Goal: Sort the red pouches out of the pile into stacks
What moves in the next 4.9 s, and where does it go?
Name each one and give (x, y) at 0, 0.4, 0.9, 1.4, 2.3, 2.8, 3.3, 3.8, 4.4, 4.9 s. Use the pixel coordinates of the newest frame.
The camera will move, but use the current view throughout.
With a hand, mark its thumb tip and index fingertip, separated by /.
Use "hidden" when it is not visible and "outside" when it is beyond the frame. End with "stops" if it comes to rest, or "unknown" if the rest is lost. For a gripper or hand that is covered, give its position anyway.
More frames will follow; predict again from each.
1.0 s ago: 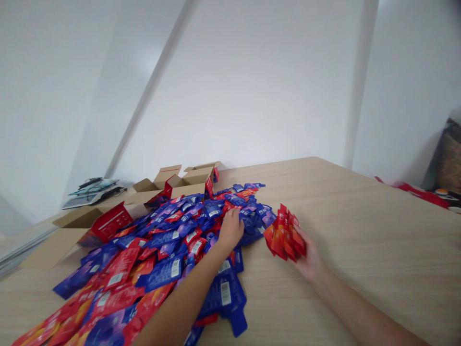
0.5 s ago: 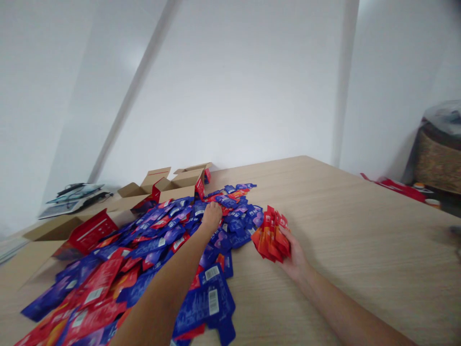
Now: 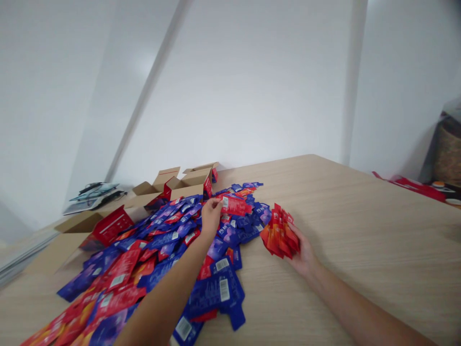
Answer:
bunch of red pouches: (279, 233) (281, 231) (283, 231) (279, 232) (276, 235) (277, 234) (282, 230) (276, 231) (281, 250) (285, 250)
red pouch: (235, 206) (255, 221) (259, 237) (264, 237) hidden hidden hidden hidden hidden hidden
red pouch: hidden hidden hidden hidden hidden (230, 209) (264, 225) hidden hidden hidden
left hand: (223, 201)/(223, 203) (244, 224)/(244, 227) (248, 239)/(248, 232) (261, 232)/(261, 236) (218, 218)/(218, 218) (225, 202)/(225, 202) (264, 242)/(258, 240) (272, 241)/(264, 222) (287, 278)/(271, 232) (291, 271)/(272, 230)
right hand: (285, 226)/(281, 224) (288, 225)/(285, 219) (288, 225)/(284, 222) (282, 227)/(278, 224) (282, 228)/(276, 224) (284, 225)/(277, 221) (289, 222)/(283, 219) (276, 234)/(276, 229) (285, 273)/(280, 231) (287, 276)/(282, 231)

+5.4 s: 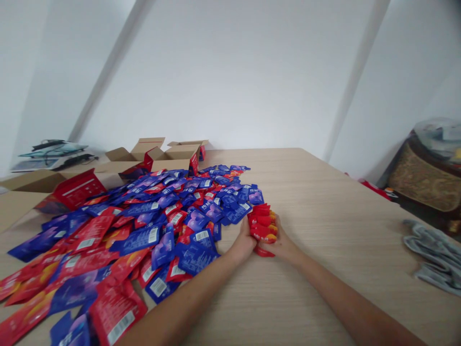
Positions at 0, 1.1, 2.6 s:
right hand: (257, 242)/(262, 213) (259, 224)/(259, 212) (266, 215)/(264, 214)

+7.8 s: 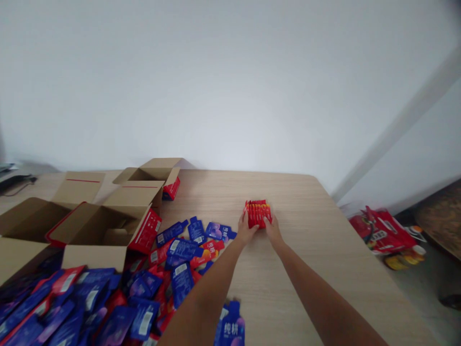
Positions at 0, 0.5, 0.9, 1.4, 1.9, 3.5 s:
bunch of red pouches: (258, 213) (256, 213) (257, 208) (275, 203) (305, 203) (314, 195)
right hand: (264, 216)/(265, 210) (263, 220)/(269, 213) (260, 218)/(268, 209) (280, 213)/(286, 204) (313, 212)/(317, 204) (323, 209)/(336, 202)

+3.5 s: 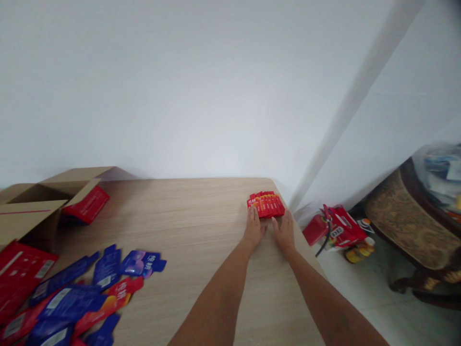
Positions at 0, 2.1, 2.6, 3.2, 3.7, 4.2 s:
bunch of red pouches: (266, 204) (266, 215) stops
right hand: (273, 220)/(287, 209) outside outside outside unknown

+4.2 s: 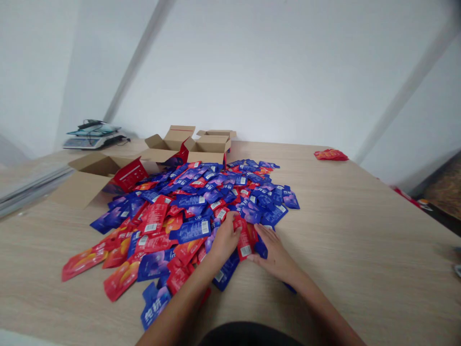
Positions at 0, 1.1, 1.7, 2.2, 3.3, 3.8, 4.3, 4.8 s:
small bunch of red pouches: (243, 237) (287, 227) (285, 233) (283, 229) (278, 235) (276, 234) (280, 236) (280, 235)
red pouch: hidden (242, 219) (261, 217) (278, 226) hidden hidden hidden hidden
left hand: (240, 228)/(241, 214) (237, 217)/(242, 209) (258, 220)/(258, 213) (288, 256)/(289, 234) (235, 222)/(239, 211) (243, 221)/(245, 208) (257, 230)/(259, 217) (225, 214)/(231, 209)
right hand: (250, 258)/(254, 226) (292, 217)/(279, 219) (286, 220)/(279, 226) (280, 226)/(276, 223) (278, 226)/(271, 224) stops

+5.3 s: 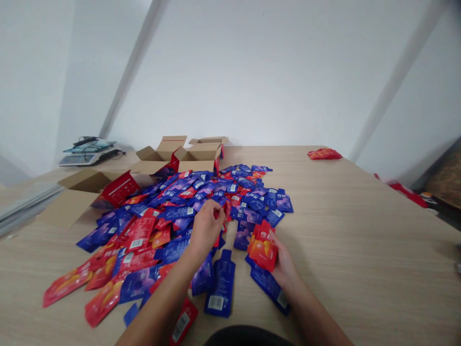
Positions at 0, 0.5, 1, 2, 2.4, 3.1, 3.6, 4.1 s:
small bunch of red pouches: (263, 247) (271, 242) (269, 244) (265, 246) (264, 247) (266, 247) stops
red pouch: (224, 214) (269, 254) (272, 260) (270, 265) (268, 267) hidden hidden hidden
red pouch: hidden (213, 230) (214, 223) (211, 216) (230, 204) (264, 240) (268, 243) (269, 241)
red pouch: hidden hidden hidden hidden (223, 229) (223, 229) (227, 234) (236, 215)
left hand: (220, 211)/(221, 212) (259, 245)/(255, 253) (212, 233)/(218, 219) (209, 214)/(213, 212) (215, 202)/(216, 204) (252, 241)/(249, 252) (218, 240)/(233, 225) (230, 220)/(235, 213)

